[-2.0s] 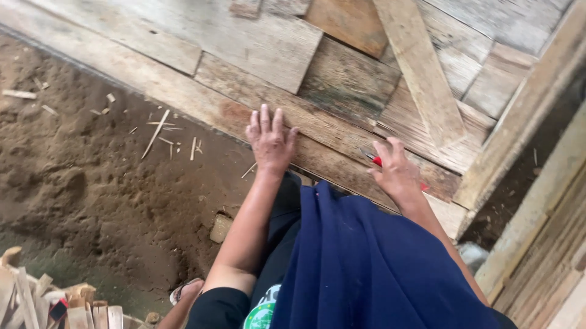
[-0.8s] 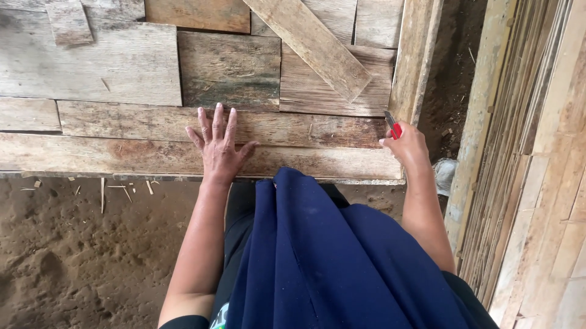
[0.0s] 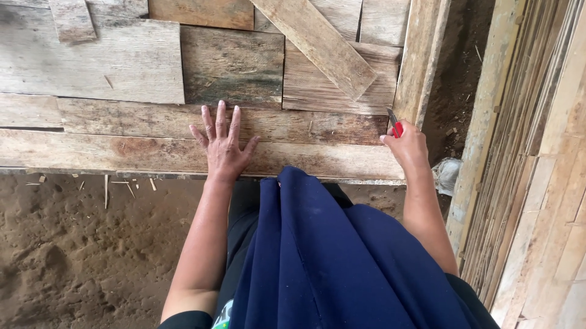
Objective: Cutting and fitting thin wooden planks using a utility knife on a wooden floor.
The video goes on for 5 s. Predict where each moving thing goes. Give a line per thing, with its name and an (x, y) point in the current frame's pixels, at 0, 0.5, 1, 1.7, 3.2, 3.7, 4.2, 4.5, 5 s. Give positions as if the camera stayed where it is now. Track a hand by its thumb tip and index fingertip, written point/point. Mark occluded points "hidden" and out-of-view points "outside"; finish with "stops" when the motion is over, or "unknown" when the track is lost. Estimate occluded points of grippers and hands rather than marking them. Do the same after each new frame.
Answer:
red utility knife: (397, 128) (399, 123) (392, 121) (343, 123) (214, 160) (188, 157) (185, 152) (182, 153) (178, 151)
long mottled brown wood strip: (223, 122) (223, 122) (224, 123) (227, 122) (254, 146) stops
left hand: (261, 139)/(238, 109) (258, 139)/(236, 109) (259, 138)/(237, 108) (260, 139)/(237, 108) (137, 147)/(122, 123) (139, 149)/(135, 120) (138, 149)/(135, 121) (137, 145)/(133, 122) (145, 137)/(131, 124)
right hand: (387, 141)/(388, 137) (385, 135)/(389, 128) (376, 136)/(389, 120) (332, 133)/(338, 116) (217, 162)/(201, 150) (191, 162)/(169, 143) (185, 159)/(165, 136) (182, 160)/(161, 136) (180, 160)/(157, 130)

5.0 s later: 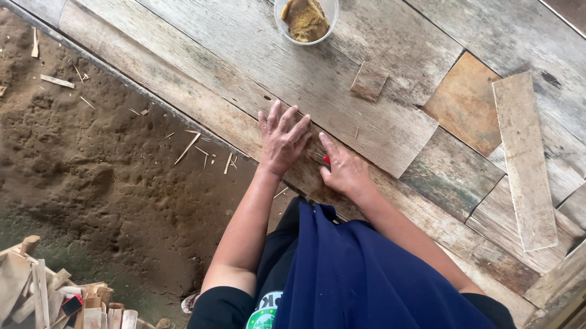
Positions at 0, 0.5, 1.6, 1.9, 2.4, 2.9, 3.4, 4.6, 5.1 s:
red utility knife: (327, 160) (325, 158) (355, 141) (349, 134) (362, 91) (368, 89) (503, 209) (501, 239) (491, 240)
small square wood offcut: (369, 81) (369, 81) (369, 81) (369, 81) (372, 78) (383, 92) (534, 220) hidden hidden
left hand: (309, 134)/(309, 119) (311, 133)/(310, 119) (311, 123)/(308, 115) (334, 152)/(329, 127) (333, 154)/(331, 130) (332, 155)/(328, 130) (322, 154)/(324, 131) (429, 226)/(447, 209) (484, 205)/(499, 182)
right hand: (323, 168)/(322, 134) (322, 168)/(317, 134) (349, 142)/(352, 131) (344, 135)/(346, 124) (358, 96)/(363, 88) (365, 97)/(368, 94) (482, 204)/(487, 207) (496, 244)/(497, 240) (487, 243)/(488, 243)

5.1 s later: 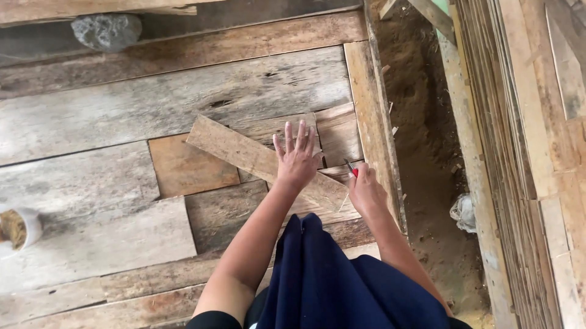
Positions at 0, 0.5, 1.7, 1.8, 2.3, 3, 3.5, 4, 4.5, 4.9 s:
red utility knife: (355, 172) (354, 171) (354, 163) (352, 157) (351, 153) (322, 176) (320, 171) (336, 162) (326, 94) (306, 191)
light tan thin wooden plank: (266, 163) (266, 163) (266, 163) (266, 163) (266, 163) (266, 163) (266, 163) (254, 174) (246, 48) (186, 141)
left hand: (320, 156)/(312, 130) (325, 154)/(314, 122) (323, 164)/(313, 139) (323, 167)/(314, 140) (321, 166)/(313, 139) (273, 196)/(247, 176) (271, 193)/(249, 174) (265, 178)/(264, 176) (266, 75)/(252, 82) (215, 228)/(210, 214)
right hand: (353, 178)/(358, 175) (357, 178)/(357, 177) (350, 169)/(352, 154) (347, 165)/(350, 148) (348, 160)/(351, 147) (320, 192)/(325, 177) (316, 187)/(322, 172) (326, 168)/(332, 155) (305, 92)/(311, 81) (296, 195)/(303, 187)

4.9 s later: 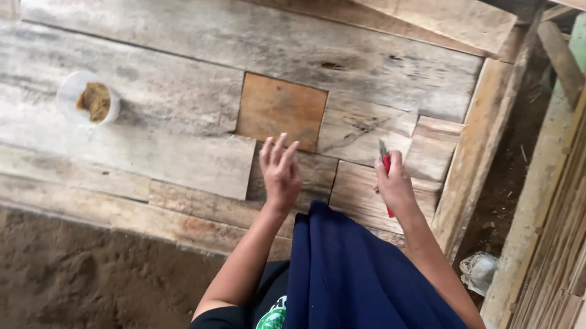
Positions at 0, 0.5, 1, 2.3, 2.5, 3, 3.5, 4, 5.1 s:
red utility knife: (386, 163) (315, 177) (313, 178) (322, 191) (321, 191) (318, 176) (310, 153) (325, 158) (294, 179)
left hand: (294, 159)/(300, 143) (249, 166)/(235, 145) (247, 163)/(236, 141) (248, 159)/(237, 137) (248, 159)/(237, 137) (253, 152)/(237, 130) (255, 151)/(239, 127) (252, 151)/(237, 128) (239, 174)/(228, 152)
right hand: (378, 162)/(383, 159) (314, 184)/(322, 181) (312, 179)/(318, 177) (323, 193)/(326, 191) (322, 195)/(326, 193) (314, 184)/(320, 181) (310, 160)/(317, 158) (320, 163)/(328, 161) (294, 185)/(299, 180)

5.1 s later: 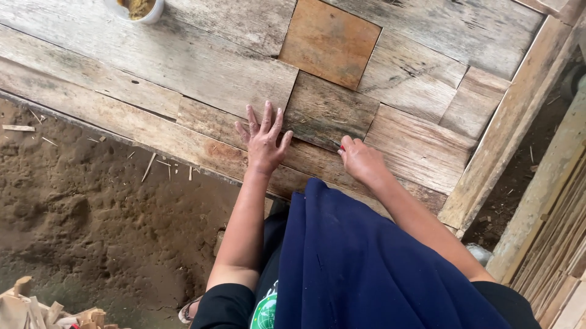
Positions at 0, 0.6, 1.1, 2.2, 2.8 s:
red utility knife: (342, 148) (426, 170) (393, 188) (406, 181) (395, 166)
left hand: (290, 136)/(283, 112) (309, 137)/(306, 111) (359, 181)/(358, 154) (356, 187)/(356, 158) (332, 181)/(335, 159)
right hand: (342, 154)/(347, 150) (422, 181)/(421, 173) (390, 192)/(395, 190) (403, 188)/(403, 182) (391, 179)/(396, 161)

